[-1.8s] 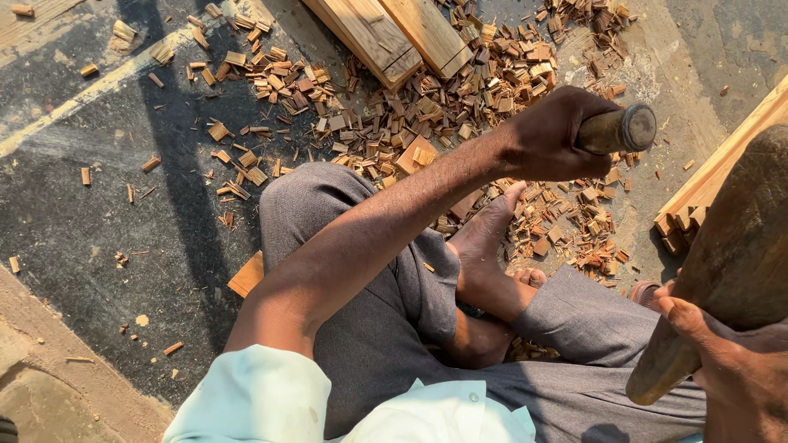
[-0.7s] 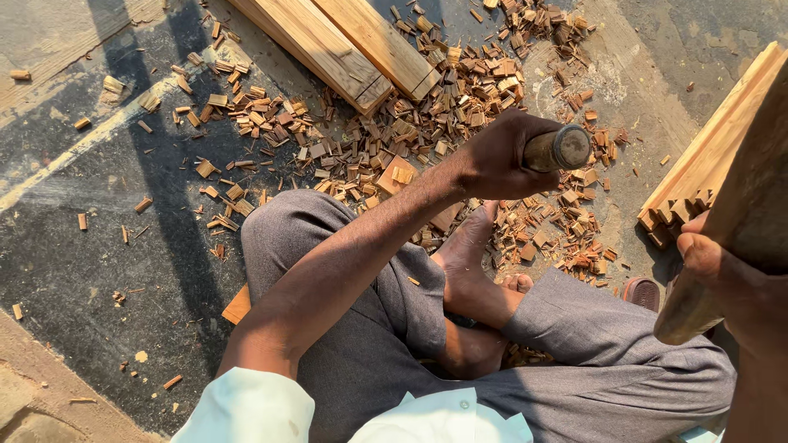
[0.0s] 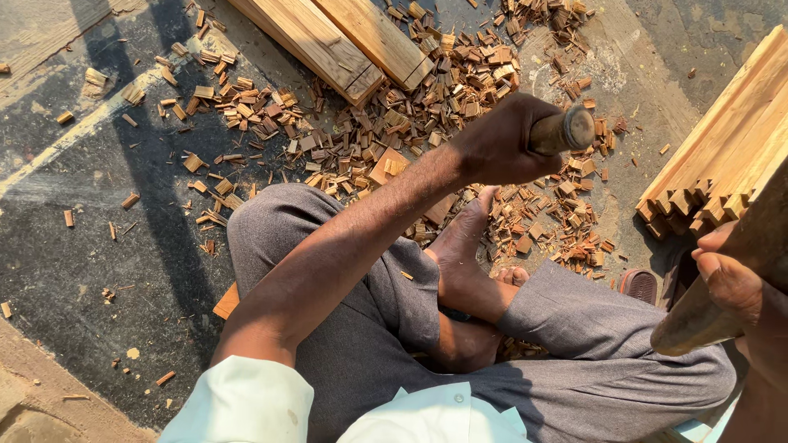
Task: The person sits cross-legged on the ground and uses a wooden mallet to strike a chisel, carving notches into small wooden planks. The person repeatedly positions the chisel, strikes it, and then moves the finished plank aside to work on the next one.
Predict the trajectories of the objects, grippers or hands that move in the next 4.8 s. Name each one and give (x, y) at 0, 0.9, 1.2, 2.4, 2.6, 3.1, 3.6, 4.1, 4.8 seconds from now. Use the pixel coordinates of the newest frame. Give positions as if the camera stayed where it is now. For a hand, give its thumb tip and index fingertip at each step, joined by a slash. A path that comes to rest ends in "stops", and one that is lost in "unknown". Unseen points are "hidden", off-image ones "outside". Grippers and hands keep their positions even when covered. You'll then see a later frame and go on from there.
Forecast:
wooden mallet: (742, 258) (538, 129) (521, 140) (683, 102) (600, 151) (571, 95) (549, 122) (586, 125) (536, 109)
chisel with wooden handle: (557, 133) (436, 153) hidden hidden hidden hidden hidden hidden hidden
left hand: (557, 164)/(556, 156) (468, 165)/(470, 145) (452, 162)/(454, 144) (416, 175)/(412, 162) (391, 184)/(387, 171) (380, 173)/(374, 153) (390, 184)/(383, 160) (397, 192)/(390, 162) (427, 180)/(419, 140)
right hand: (692, 252)/(705, 247) (544, 200)/(594, 97) (530, 196)/(597, 98) (593, 195)/outside (557, 170)/(663, 70) (571, 252)/(698, 169) (552, 222)/(644, 138) (565, 197)/(656, 100) (523, 206)/(627, 121)

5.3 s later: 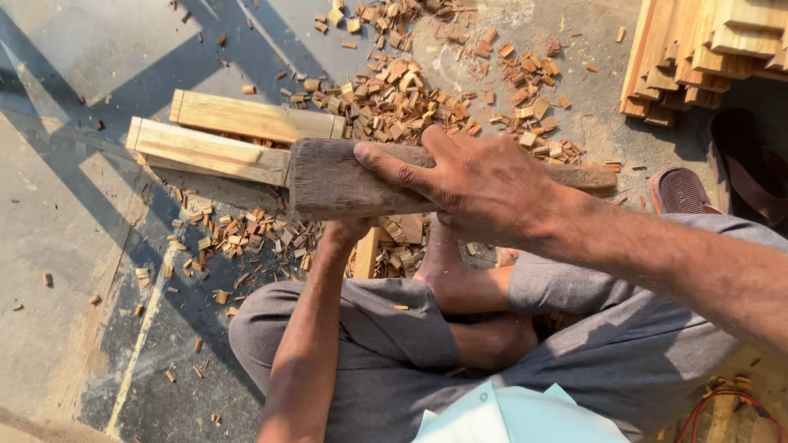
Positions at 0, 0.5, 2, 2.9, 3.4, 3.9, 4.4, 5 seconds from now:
wooden mallet: (388, 180) (353, 148) (379, 155) (336, 149) (364, 145) (426, 143) (525, 197) (538, 156)
chisel with wooden handle: hidden hidden (355, 222) (316, 210) (357, 195) (337, 179) (302, 141) (342, 154)
left hand: (385, 203)/(356, 174) (381, 199)/(363, 182) (386, 212)/(377, 197) (370, 195)/(362, 183) (387, 190)/(369, 167) (365, 168)/(355, 168) (342, 148)/(306, 132) (376, 158)/(366, 162)
right hand: (423, 200)/(373, 144) (407, 205)/(372, 113) (419, 213)/(383, 123) (409, 210)/(388, 122) (419, 211)/(372, 118) (453, 204)/(453, 109) (511, 205)/(525, 183) (525, 206)/(523, 159)

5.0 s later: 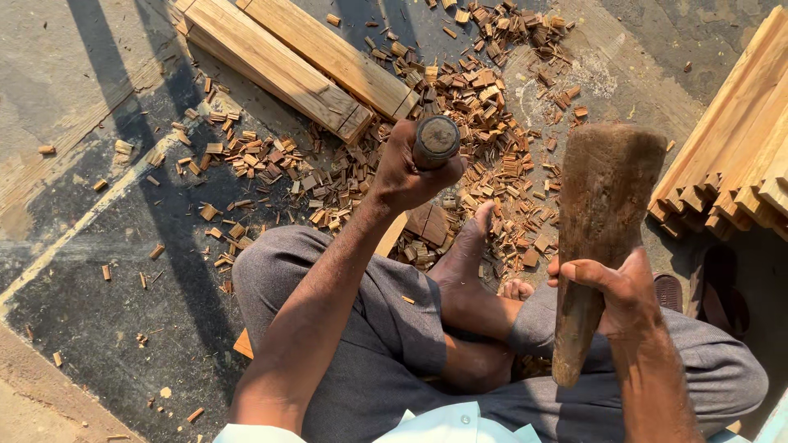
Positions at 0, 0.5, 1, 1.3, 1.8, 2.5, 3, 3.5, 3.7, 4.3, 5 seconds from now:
wooden mallet: (597, 228) (744, 125) (509, 135) (495, 142) (696, 153) (755, 147) (747, 109) (496, 156) (667, 107) (530, 242) (518, 224)
chisel with wooden handle: (433, 145) (449, 142) (422, 153) (427, 149) (435, 142) (462, 149) (451, 151) (429, 140) (421, 136) (448, 190) (494, 157)
left hand: (466, 163)/(451, 162) (473, 163)/(463, 155) (463, 169)/(456, 157) (469, 177)/(462, 160) (466, 163)/(449, 162) (482, 169)/(473, 161) (474, 172)/(466, 154) (460, 176)/(457, 154) (458, 157)/(447, 146) (475, 195)/(454, 185) (390, 204)/(373, 188)
right hand: (571, 265)/(576, 224) (572, 232)/(591, 129) (536, 204)/(550, 68) (531, 215)/(530, 102) (617, 235)/(668, 164) (667, 210)/(698, 159) (557, 198)/(620, 13) (550, 206)/(548, 101) (602, 210)/(700, 85) (462, 253)/(481, 211) (474, 219)/(475, 210)

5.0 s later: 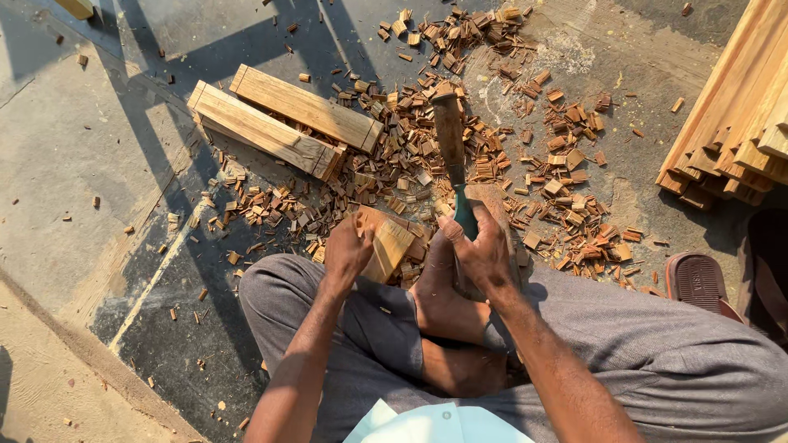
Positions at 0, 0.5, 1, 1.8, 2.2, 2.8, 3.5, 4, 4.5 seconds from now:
wooden mallet: (492, 221) (490, 257) (499, 250) (636, 247) (616, 214) (596, 105) (604, 14) (638, 157) (453, 183)
chisel with wooden handle: (453, 160) (393, 180) (406, 157) (417, 164) (424, 168) (447, 143) (419, 178) (410, 183) (411, 197)
left hand: (376, 222)/(364, 209) (425, 186)/(400, 193) (433, 180)/(423, 176) (437, 178)/(426, 175) (442, 184)/(433, 180) (460, 168)/(454, 159) (437, 200)/(431, 190) (424, 205)/(419, 198) (426, 202)/(420, 190)
right hand: (441, 225)/(450, 215) (471, 280)/(520, 219) (480, 269)/(506, 236) (632, 251)/(635, 213) (582, 250)/(599, 213) (563, 167)/(588, 103) (514, 191)/outside (523, 214)/(613, 4) (480, 261)/(484, 155)

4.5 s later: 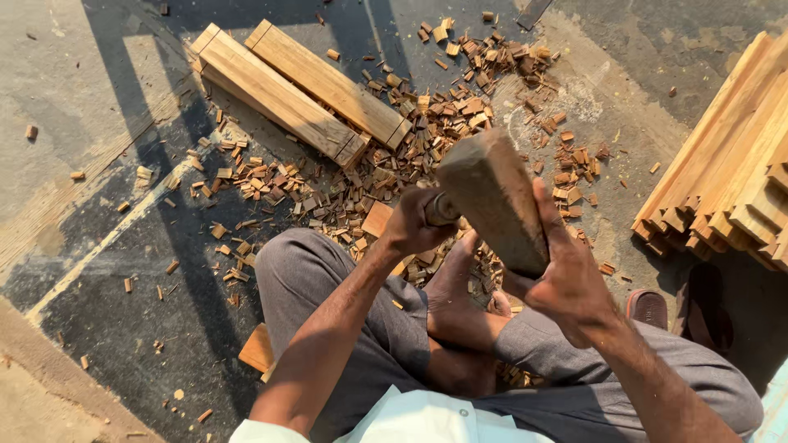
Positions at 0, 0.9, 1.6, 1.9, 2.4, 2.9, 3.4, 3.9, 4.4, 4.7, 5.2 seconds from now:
wooden mallet: (499, 207) (525, 251) (495, 268) (515, 264) (608, 176) (503, 223) (527, 218) (524, 254) (498, 270) (481, 279) (489, 291)
chisel with wooden handle: (440, 209) (389, 176) (445, 199) (466, 197) (455, 197) (436, 214) (439, 229) (425, 224) (315, 235) (316, 246) (464, 166)
small pale wooden plank: (398, 256) (392, 253) (392, 255) (392, 255) (392, 255) (392, 255) (392, 255) (392, 255) (390, 269) (390, 275) (389, 263)
left hand: (453, 217)/(450, 204) (423, 182)/(404, 181) (474, 211)/(456, 213) (483, 209)/(472, 209) (476, 211)/(467, 211) (471, 223)/(465, 214) (469, 237)/(460, 231) (450, 220)/(440, 222) (384, 274)/(367, 256) (380, 270)/(362, 257) (491, 180)/(474, 188)
right hand: (506, 281)/(543, 190) (393, 244)/(361, 222) (465, 306)/(499, 275) (493, 295)/(512, 272) (561, 268)/(617, 181) (508, 276)/(561, 165) (514, 284)/(596, 172) (518, 324)/(582, 251) (470, 280)/(499, 241) (398, 261)/(406, 241) (477, 278)/(496, 262)

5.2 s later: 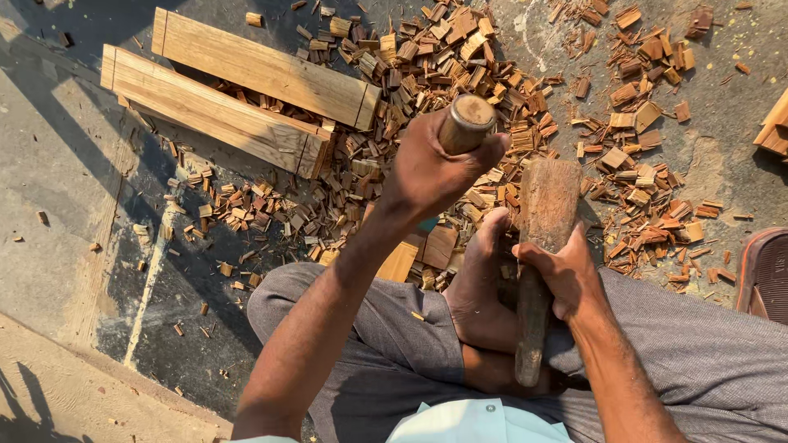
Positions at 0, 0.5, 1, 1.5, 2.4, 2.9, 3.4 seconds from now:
wooden mallet: (543, 246) (714, 181) (597, 78) (722, 116) (589, 122) (564, 186) (471, 246)
chisel with wooden handle: (459, 133) (497, 155) (487, 130) (441, 115) (391, 178) (372, 253) (362, 226)
left hand: (501, 150)/(483, 157) (507, 158)/(498, 152) (512, 152)/(506, 144) (470, 128)/(461, 127) (425, 190)/(411, 194) (409, 256)/(395, 252) (395, 230)/(383, 223)
right hand: (519, 248)/(546, 212) (627, 260)/(689, 179) (603, 181)/(635, 45) (653, 172)/(681, 120) (579, 223)/(635, 68) unknown

